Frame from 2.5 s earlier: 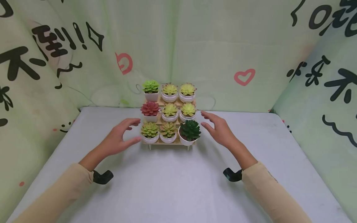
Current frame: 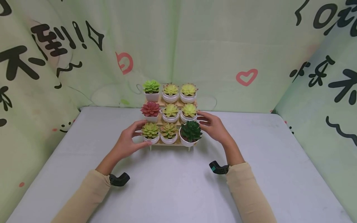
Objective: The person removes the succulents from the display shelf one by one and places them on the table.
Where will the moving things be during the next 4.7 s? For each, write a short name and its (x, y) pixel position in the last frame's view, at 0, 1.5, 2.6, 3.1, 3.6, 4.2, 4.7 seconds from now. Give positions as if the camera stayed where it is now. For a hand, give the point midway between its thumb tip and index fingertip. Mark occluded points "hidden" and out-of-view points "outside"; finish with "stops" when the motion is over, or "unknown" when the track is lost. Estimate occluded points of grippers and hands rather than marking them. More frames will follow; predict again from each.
yellow-green succulent in round white pot: (151, 133) (151, 133) (138, 131) (134, 131) (134, 132) (134, 134) (135, 137)
left hand: (155, 132) (155, 132) (144, 129) (141, 129) (142, 131) (142, 133) (142, 135)

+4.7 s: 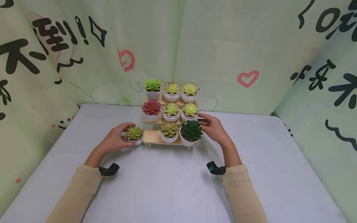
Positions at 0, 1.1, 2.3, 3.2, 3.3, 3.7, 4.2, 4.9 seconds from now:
yellow-green succulent in round white pot: (134, 135) (138, 128) (139, 116) stops
left hand: (142, 134) (144, 126) (148, 115) (148, 112) (148, 112) (146, 112) (145, 113) (151, 111)

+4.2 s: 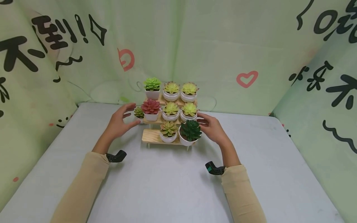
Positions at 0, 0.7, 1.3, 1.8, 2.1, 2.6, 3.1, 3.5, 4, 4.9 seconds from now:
red succulent in square white pot: (151, 110) (151, 110) (151, 109) (150, 110) (149, 110) (143, 110) (138, 111) (130, 113) (131, 120) (136, 127)
left hand: (144, 112) (150, 110) (153, 109) (153, 109) (151, 109) (146, 109) (142, 109) (138, 111) (139, 118) (141, 120)

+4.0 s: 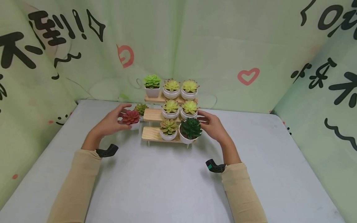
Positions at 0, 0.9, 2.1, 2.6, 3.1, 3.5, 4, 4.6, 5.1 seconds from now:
red succulent in square white pot: (131, 118) (135, 125) stops
left hand: (138, 116) (140, 118) (142, 117) (140, 109) (141, 107) (143, 106) (143, 102) (146, 90) (150, 88)

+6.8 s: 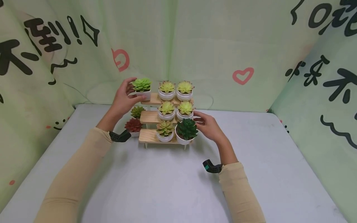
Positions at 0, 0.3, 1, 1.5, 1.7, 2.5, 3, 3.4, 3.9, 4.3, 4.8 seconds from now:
bright green succulent in square white pot: (142, 89) (137, 92) (125, 103) (118, 113) (117, 114) (119, 131) (121, 137) (123, 140) (125, 143) stops
left hand: (147, 88) (143, 90) (131, 102) (125, 112) (125, 113) (129, 132) (131, 138) (132, 141) (135, 144) stops

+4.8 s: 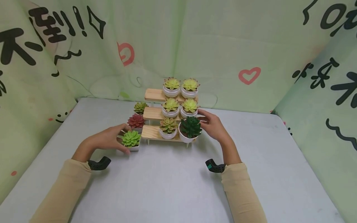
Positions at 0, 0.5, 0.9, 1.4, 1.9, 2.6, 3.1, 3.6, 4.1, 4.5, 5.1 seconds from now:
left hand: (137, 141) (134, 136) (137, 131) (139, 126) (148, 125) (162, 124) (169, 126) (171, 128) (173, 128) (174, 129) (172, 133)

